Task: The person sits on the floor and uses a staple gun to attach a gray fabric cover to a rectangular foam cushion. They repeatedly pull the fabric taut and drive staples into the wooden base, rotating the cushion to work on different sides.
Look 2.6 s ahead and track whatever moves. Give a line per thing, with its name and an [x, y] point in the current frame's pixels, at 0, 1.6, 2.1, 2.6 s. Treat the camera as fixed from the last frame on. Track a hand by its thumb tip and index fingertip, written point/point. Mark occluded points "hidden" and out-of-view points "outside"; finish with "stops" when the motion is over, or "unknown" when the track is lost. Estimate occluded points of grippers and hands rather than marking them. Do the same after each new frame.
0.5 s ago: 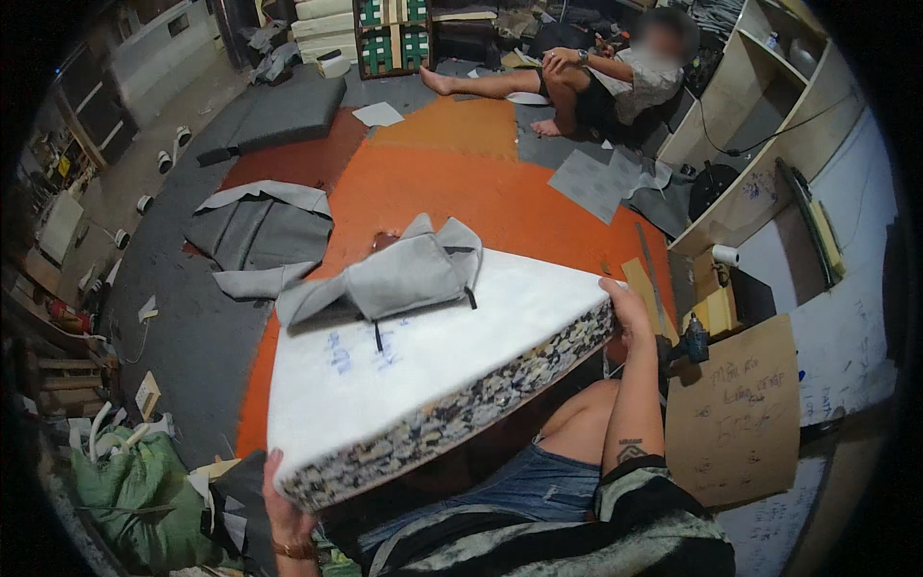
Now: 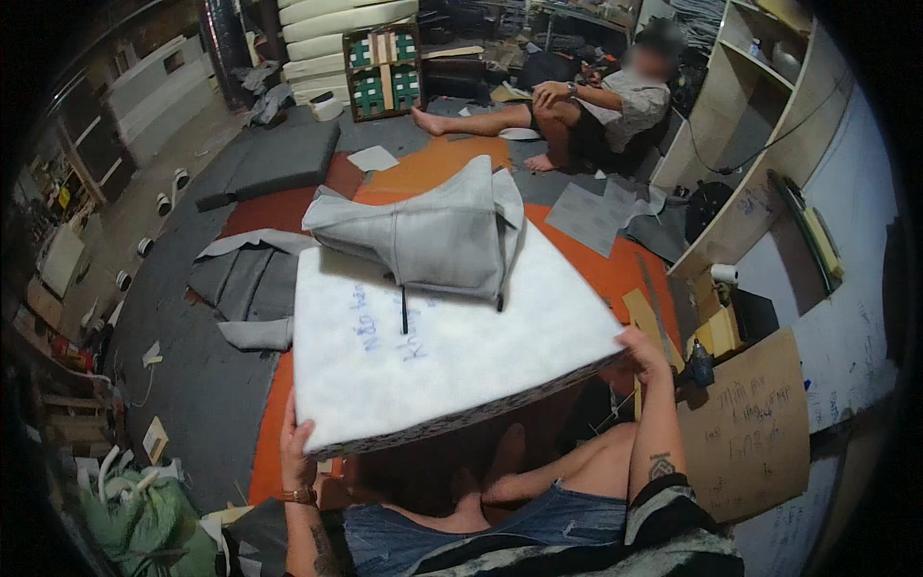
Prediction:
white foam cushion: [447, 339] [462, 350] [468, 350] [469, 352]
gray fabric cover: [430, 235] [448, 278] stops
right hand: [616, 341]/[613, 339] [519, 407]/[523, 395] stops

